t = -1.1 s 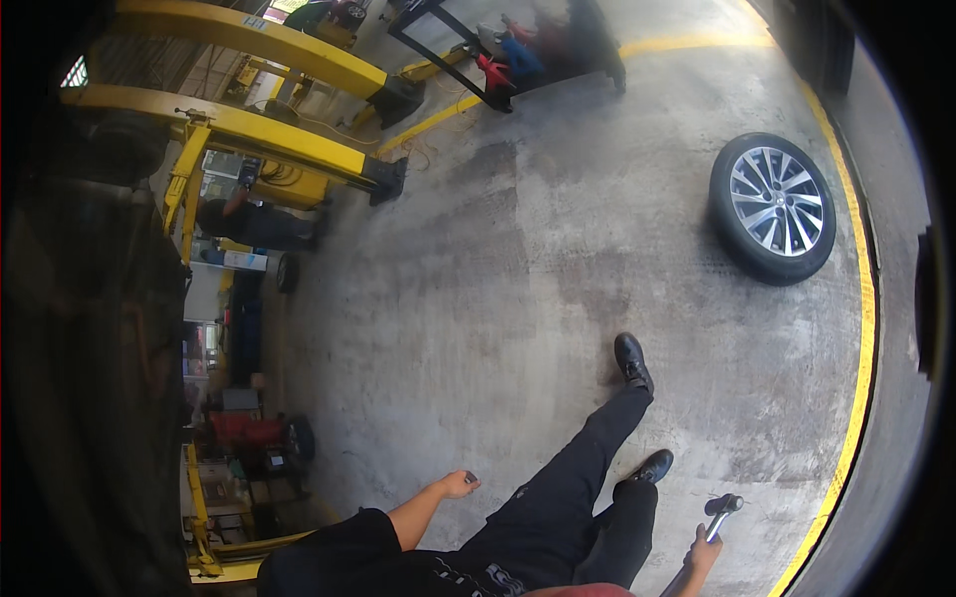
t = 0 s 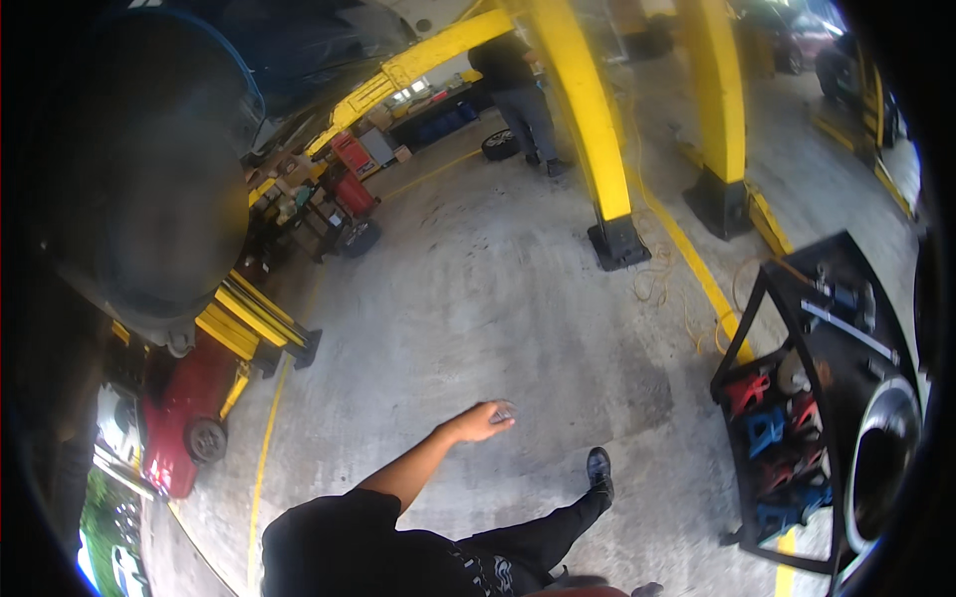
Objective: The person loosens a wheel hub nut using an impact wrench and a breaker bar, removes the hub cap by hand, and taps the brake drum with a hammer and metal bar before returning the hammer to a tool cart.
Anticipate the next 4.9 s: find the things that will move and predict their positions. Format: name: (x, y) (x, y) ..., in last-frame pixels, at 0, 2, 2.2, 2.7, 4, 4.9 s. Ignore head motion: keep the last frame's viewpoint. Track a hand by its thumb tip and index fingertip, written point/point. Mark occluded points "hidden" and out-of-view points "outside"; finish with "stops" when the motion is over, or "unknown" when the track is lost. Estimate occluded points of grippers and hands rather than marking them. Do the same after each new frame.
ball-peen hammer with metal handle: (642, 591) (566, 315) (573, 341) (571, 318) (231, 215) (246, 236)
small round metal hub cap: (502, 413) (173, 229) (171, 232) (170, 235) (167, 242) (176, 233)
left hand: (513, 424)/(513, 410) (182, 252)/(152, 221) (184, 248)/(156, 219) (184, 249)/(153, 222) (187, 242)/(145, 235) (177, 301)/(138, 293)
right hand: outside (563, 324)/(579, 326) (578, 349)/(591, 347) (575, 327)/(589, 324) (214, 173)/(229, 222) (238, 198)/(247, 244)

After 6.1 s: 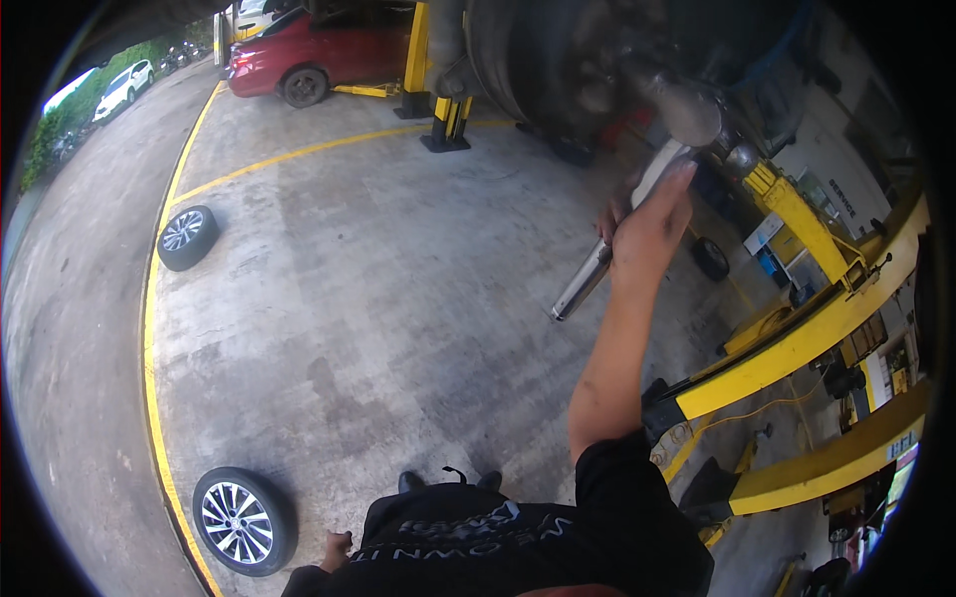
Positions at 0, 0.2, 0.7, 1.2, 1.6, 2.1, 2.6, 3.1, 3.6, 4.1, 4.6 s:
ball-peen hammer with metal handle: (642, 191) (641, 192) (639, 193) (636, 197) (630, 203) (626, 197) (666, 186) (667, 176) (655, 183) (656, 183) (649, 205)
left hand: (352, 530)/(351, 537) (354, 517)/(353, 524) (350, 489)/(345, 493) (353, 511)/(350, 515) (349, 499)/(345, 502) (355, 503)/(351, 508) stops
right hand: (695, 168)/(637, 180) (696, 169)/(637, 180) (690, 174)/(634, 184) (689, 173)/(635, 181) (683, 182)/(628, 182) (672, 176)/(622, 185) (723, 167)/(657, 171) (724, 152)/(663, 160) (707, 155)/(646, 166) (711, 158)/(650, 162) (702, 191)/(641, 183)

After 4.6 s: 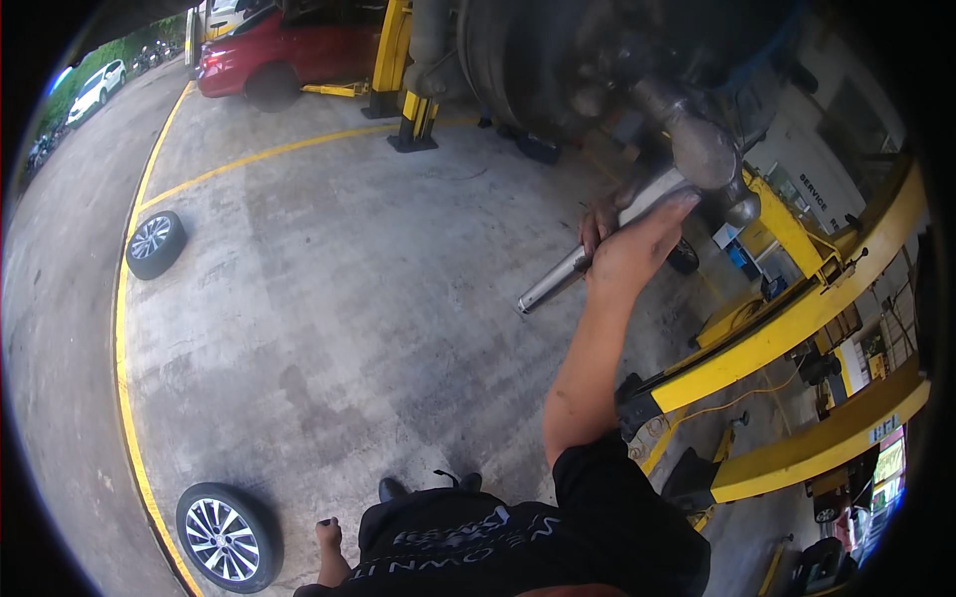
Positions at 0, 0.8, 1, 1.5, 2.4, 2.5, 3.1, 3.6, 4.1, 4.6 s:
ball-peen hammer with metal handle: (635, 209) (623, 194) (631, 196) (650, 181) (681, 170) (671, 166) (652, 191) (631, 206) (626, 193) (640, 182)
right hand: (691, 196)/(626, 186) (680, 174)/(621, 173) (690, 182)/(629, 178) (711, 161)/(643, 166) (728, 126)/(669, 147) (725, 127)/(663, 149) (698, 151)/(637, 161) (688, 188)/(630, 175) (686, 169)/(621, 177) (697, 156)/(634, 160)

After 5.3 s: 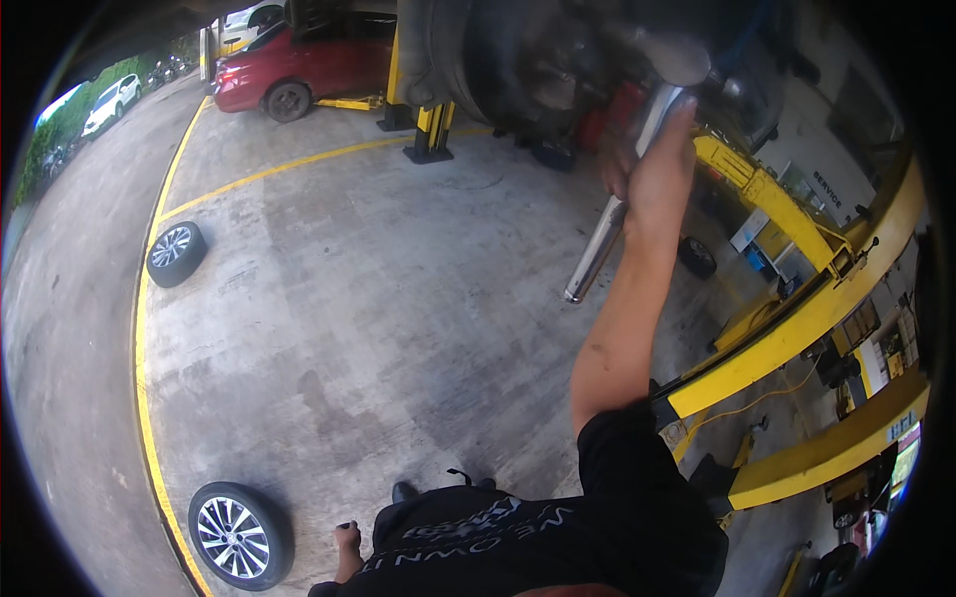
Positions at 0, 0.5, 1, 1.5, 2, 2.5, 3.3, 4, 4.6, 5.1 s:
ball-peen hammer with metal handle: (641, 146) (626, 161) (610, 177) (612, 185) (627, 173) (645, 146) (588, 474) outside outside hidden
left hand: (353, 520)/(353, 524) (347, 519)/(346, 523) (354, 524)/(352, 528) (350, 527)/(347, 531) (349, 526)/(349, 530) (349, 519)/(348, 523) (333, 445)/(324, 447) (525, 497)/(523, 490) (512, 510)/(503, 499) (594, 39)/(575, 6)
right hand: (697, 100)/(636, 130) (680, 120)/(619, 153) (659, 141)/(608, 162) (669, 155)/(618, 161) (687, 143)/(624, 153) (704, 103)/(640, 137) (594, 461)/(575, 479) outside outside (716, 468)/(723, 463)

